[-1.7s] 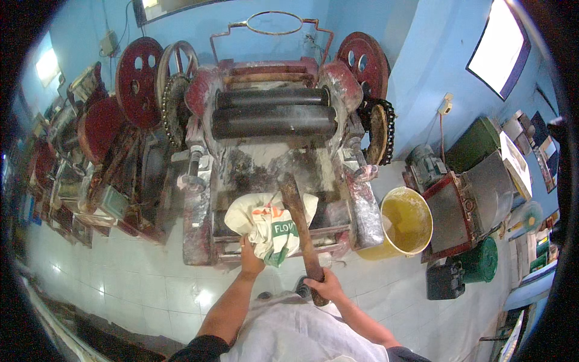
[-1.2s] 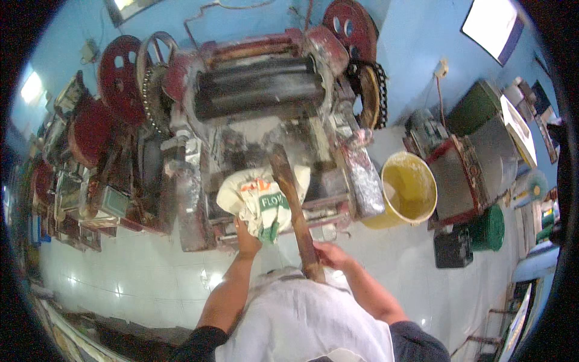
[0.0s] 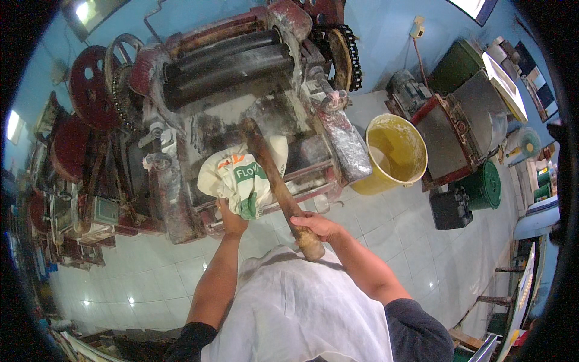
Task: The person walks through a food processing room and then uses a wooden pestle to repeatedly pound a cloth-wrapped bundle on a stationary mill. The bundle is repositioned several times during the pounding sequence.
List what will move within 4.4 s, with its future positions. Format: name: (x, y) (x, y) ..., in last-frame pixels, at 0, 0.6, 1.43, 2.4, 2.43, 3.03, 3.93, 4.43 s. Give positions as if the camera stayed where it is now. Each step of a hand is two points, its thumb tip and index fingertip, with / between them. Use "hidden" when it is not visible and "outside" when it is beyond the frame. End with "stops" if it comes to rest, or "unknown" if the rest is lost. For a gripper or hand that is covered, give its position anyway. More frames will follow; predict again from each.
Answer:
white cloth flour sack: (240, 176) (240, 175) (230, 171) (247, 172) (245, 173) (239, 128) (257, 164) (261, 164)
long wooden pestle: (280, 190) (278, 190) (293, 131) (413, 63) (354, 81) (326, 122) (359, 48) (309, 189)
left hand: (249, 206)/(232, 191) (251, 205)/(237, 190) (220, 178)/(221, 179) (246, 192)/(237, 187) (245, 193)/(235, 188) (230, 119)/(224, 110) (233, 156)/(236, 157) (255, 155)/(244, 160)
right hand: (291, 218)/(287, 219) (301, 204)/(286, 219) (296, 205)/(306, 184) (293, 165)/(307, 148) (292, 169)/(304, 154) (326, 200)/(333, 180) (311, 155)/(326, 133) (318, 235)/(326, 222)

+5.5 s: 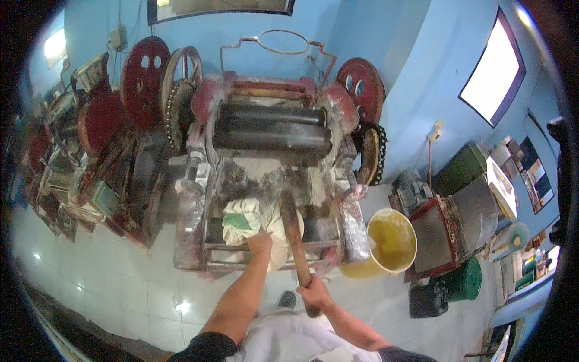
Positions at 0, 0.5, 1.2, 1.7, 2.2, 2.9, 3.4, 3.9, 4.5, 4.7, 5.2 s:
white cloth flour sack: (262, 226) (268, 227) (268, 225) (272, 204) (274, 223) (270, 224) (274, 222) (266, 221) (278, 185) (251, 208) (257, 219)
long wooden pestle: (299, 253) (355, 204) (309, 252) (340, 196) (339, 213) (302, 256) (409, 178) (311, 264) (369, 219) (445, 181) (307, 259)
left hand: (264, 227)/(260, 226) (263, 230)/(255, 227) (265, 233)/(258, 232) (265, 197)/(268, 196) (268, 226)/(260, 233) (270, 231)/(259, 235) (267, 218)/(266, 217) (267, 236)/(253, 217) (272, 172)/(268, 168) (261, 214)/(254, 208) (270, 227)/(266, 224)
right hand: (309, 276)/(318, 259) (315, 251)/(330, 237) (302, 283)/(313, 273) (321, 257)/(334, 243) (308, 268)/(318, 257) (304, 290)/(311, 282) (351, 247)/(370, 233) (305, 296)/(314, 288) (340, 275)/(352, 262) (370, 245)/(393, 225) (304, 282)/(311, 271)

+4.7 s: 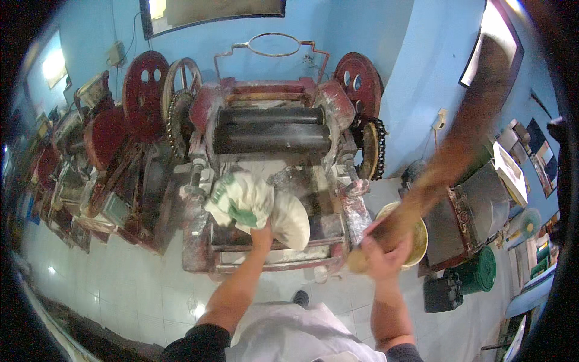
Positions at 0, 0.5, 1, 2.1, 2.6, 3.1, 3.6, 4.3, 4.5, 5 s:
white cloth flour sack: (262, 210) (269, 221) (278, 220) (292, 218) (283, 214) (272, 228) (266, 230) (267, 236) (277, 222) (275, 229)
long wooden pestle: (441, 172) (317, 257) (339, 226) (331, 262) (335, 258) (455, 190) (316, 249) (314, 252) (329, 224) (442, 220)
left hand: (272, 215)/(266, 210) (282, 228)/(278, 225) (290, 231)/(285, 225) (292, 219)/(279, 210) (286, 207)/(274, 209) (280, 231)/(271, 229) (262, 229)/(258, 230) (261, 242)/(259, 243) (267, 222)/(265, 222) (276, 233)/(271, 237)
right hand: (369, 239)/(392, 219) (314, 281)/(321, 270) (327, 264)/(337, 254) (327, 306)/(337, 291) (332, 309)/(341, 294) (385, 194)/(418, 177) (319, 285)/(328, 269) (314, 283)/(325, 270) (327, 266)/(337, 253) (346, 236)/(368, 219)

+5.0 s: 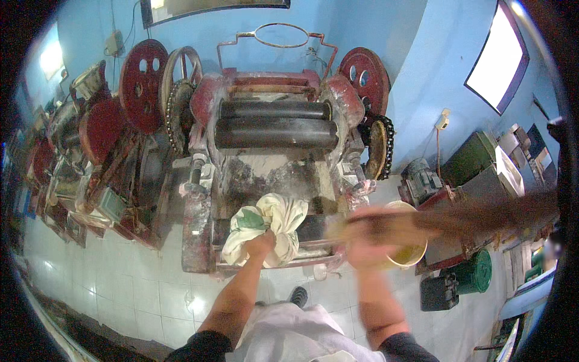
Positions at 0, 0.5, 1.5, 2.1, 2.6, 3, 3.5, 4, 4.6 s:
white cloth flour sack: (268, 228) (262, 228) (271, 236) (274, 236) (263, 230) (279, 210) (257, 216) (250, 217) (267, 222)
long wooden pestle: (448, 223) (393, 152) (482, 216) (347, 182) (309, 253) (402, 173) (453, 201) (294, 245) (451, 206)
left hand: (270, 232)/(264, 236) (261, 239)/(258, 238) (258, 264)/(255, 244) (263, 266)/(257, 249) (268, 244)/(270, 227) (271, 190)/(267, 184) (260, 232)/(255, 227) (252, 239)/(246, 236) (260, 242)/(255, 238)
right hand: (350, 241)/(370, 221) (328, 226)/(349, 205) (442, 208)/(478, 191) (333, 247)/(345, 234) (316, 286)/(323, 276) (356, 244)/(372, 225) (377, 202)/(415, 178) (297, 281)/(305, 268) (369, 224)/(405, 190)

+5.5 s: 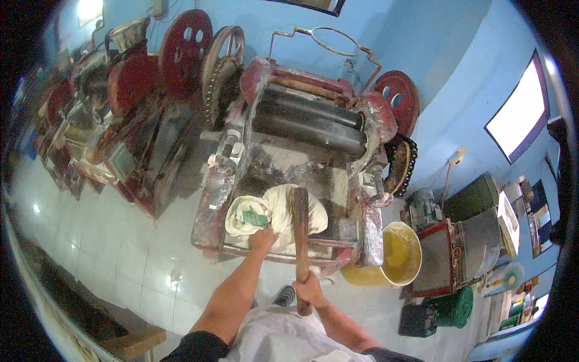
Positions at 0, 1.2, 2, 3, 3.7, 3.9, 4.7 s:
white cloth flour sack: (274, 213) (294, 211) (294, 210) (291, 211) (293, 210) (296, 209) (288, 215)
long wooden pestle: (302, 250) (318, 270) (463, 215) (382, 191) (390, 206) (386, 204) (465, 162)
left hand: (274, 231)/(267, 230) (296, 235)/(297, 213) (293, 201)/(287, 193) (305, 213)/(299, 204) (305, 211)/(298, 203) (302, 212)/(295, 203) (301, 217)/(290, 217)
right hand: (294, 282)/(304, 273) (312, 296)/(317, 285) (455, 206)/(470, 191) (423, 171)/(420, 167) (372, 198)/(383, 193) (353, 207)/(361, 203) (504, 151)/(496, 139)

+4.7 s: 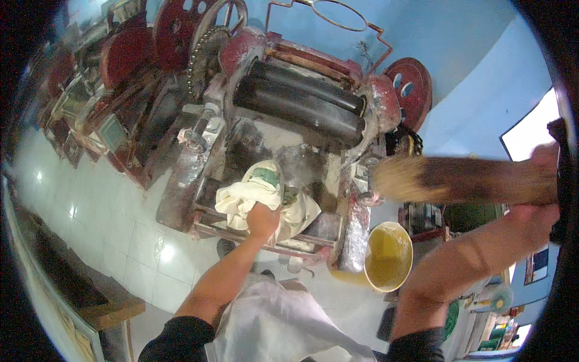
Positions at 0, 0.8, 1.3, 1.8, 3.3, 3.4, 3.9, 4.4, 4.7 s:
white cloth flour sack: (268, 201) (268, 201) (280, 194) (283, 205) stops
long wooden pestle: (484, 181) (421, 183) (391, 214) hidden (398, 204) (397, 217) (447, 205) (469, 191) (393, 210)
left hand: (281, 206)/(270, 204) (283, 212)/(272, 217) (286, 203)/(285, 189) (287, 200)/(278, 188) (292, 207)/(283, 188) (295, 209)/(285, 190) (290, 208)/(282, 188) (290, 208)/(279, 188) (288, 194)/(277, 181)
right hand: (536, 180)/(529, 160) (410, 169)/(421, 164) (380, 205)/(393, 200) unknown

